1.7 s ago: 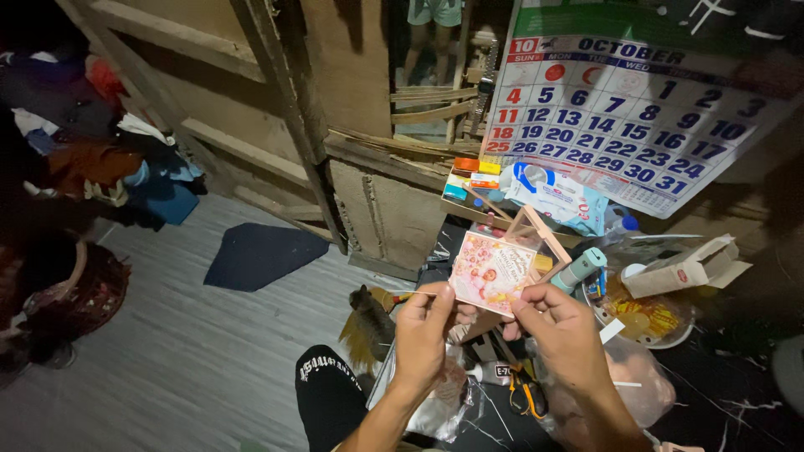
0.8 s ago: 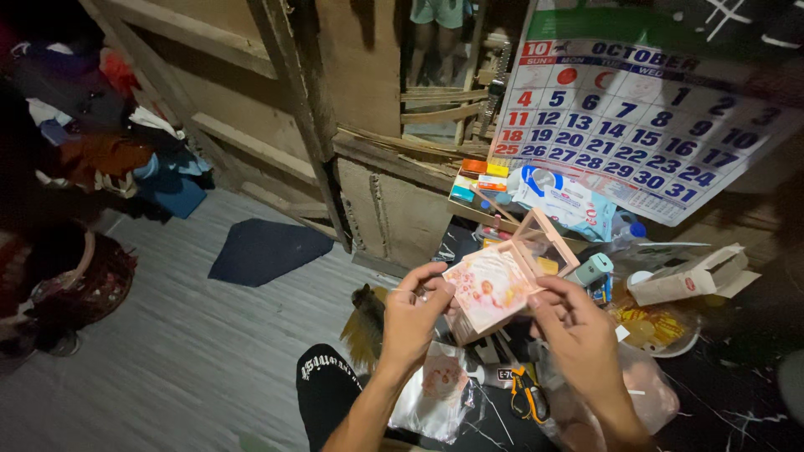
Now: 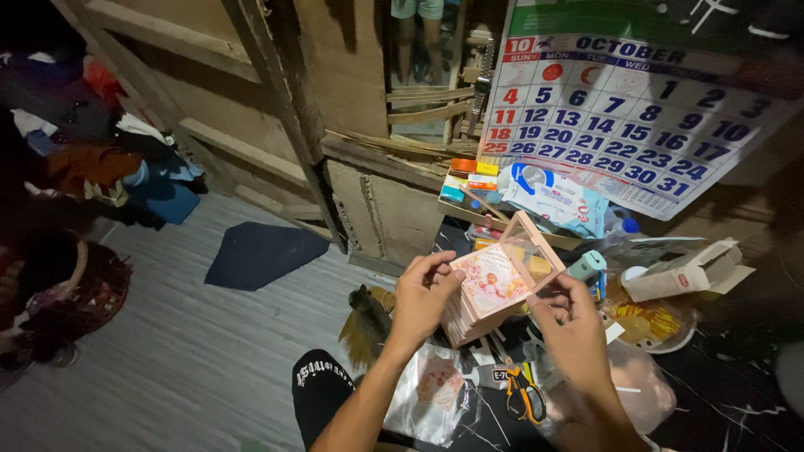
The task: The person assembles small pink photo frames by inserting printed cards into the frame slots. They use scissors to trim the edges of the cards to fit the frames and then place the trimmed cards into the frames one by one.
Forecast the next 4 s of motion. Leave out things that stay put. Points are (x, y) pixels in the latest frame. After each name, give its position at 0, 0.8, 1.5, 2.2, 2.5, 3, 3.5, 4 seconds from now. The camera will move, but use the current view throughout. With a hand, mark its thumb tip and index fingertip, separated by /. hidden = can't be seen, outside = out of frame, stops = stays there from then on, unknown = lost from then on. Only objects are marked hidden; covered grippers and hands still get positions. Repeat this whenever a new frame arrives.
pink hinged photo frame: (507, 269) (507, 269) (507, 269) (507, 269) (507, 269) (505, 268) (492, 277) (493, 278)
left hand: (460, 274)/(453, 257) (455, 268)/(454, 263) (455, 269)/(453, 266) (453, 270)/(453, 263) (466, 306)/(442, 252) (484, 329)/(444, 248) stops
right hand: (532, 301)/(545, 277) (525, 294)/(532, 276) (525, 293)/(531, 276) (524, 296)/(530, 277) (558, 289)/(577, 259) (554, 283)/(561, 268) (515, 300)/(538, 271) (489, 313)/(526, 267)

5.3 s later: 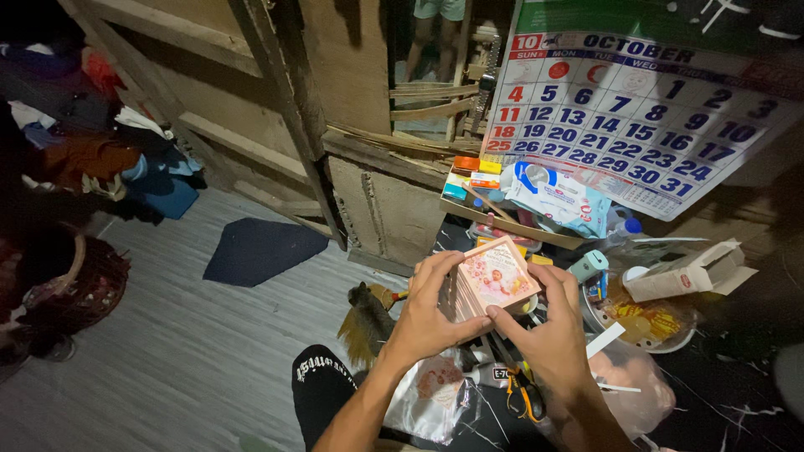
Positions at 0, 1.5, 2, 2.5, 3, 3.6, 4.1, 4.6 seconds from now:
left hand: (487, 323)/(460, 255) (484, 321)/(442, 247) (490, 324)/(443, 245) (542, 364)/(547, 356) (586, 426)/(590, 414) outside/(597, 441) outside (588, 446)/(598, 406)
right hand: (495, 312)/(529, 266) (532, 302)/(534, 275) (551, 299)/(558, 274) (635, 357)/(637, 339) (681, 450)/(701, 449) outside outside outside/(679, 409)

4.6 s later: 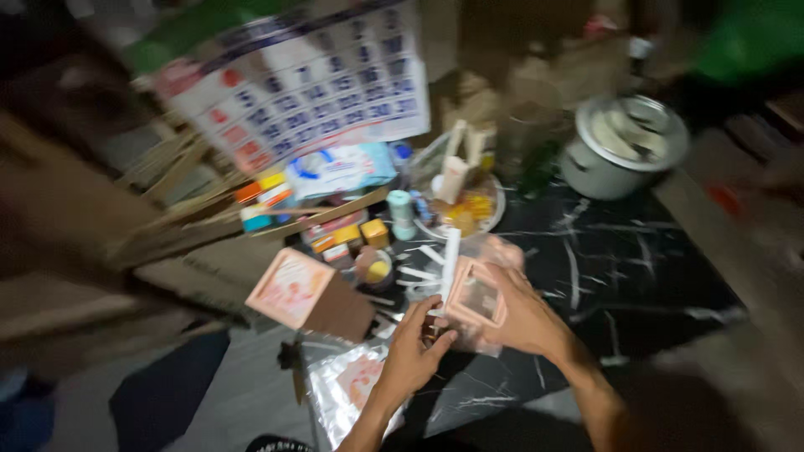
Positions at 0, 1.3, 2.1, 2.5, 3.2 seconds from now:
pink hinged photo frame: (479, 294) (357, 353) (302, 369) (286, 366) (267, 373)
left hand: (452, 336)/(441, 302) (369, 369)/(356, 338) (357, 358)/(317, 300) (348, 357)/(303, 300) (343, 361)/(299, 303)
right hand: (485, 330)/(487, 259) (413, 368)/(376, 314) (373, 371)/(333, 296) (358, 357)/(325, 298) (351, 352)/(320, 299)

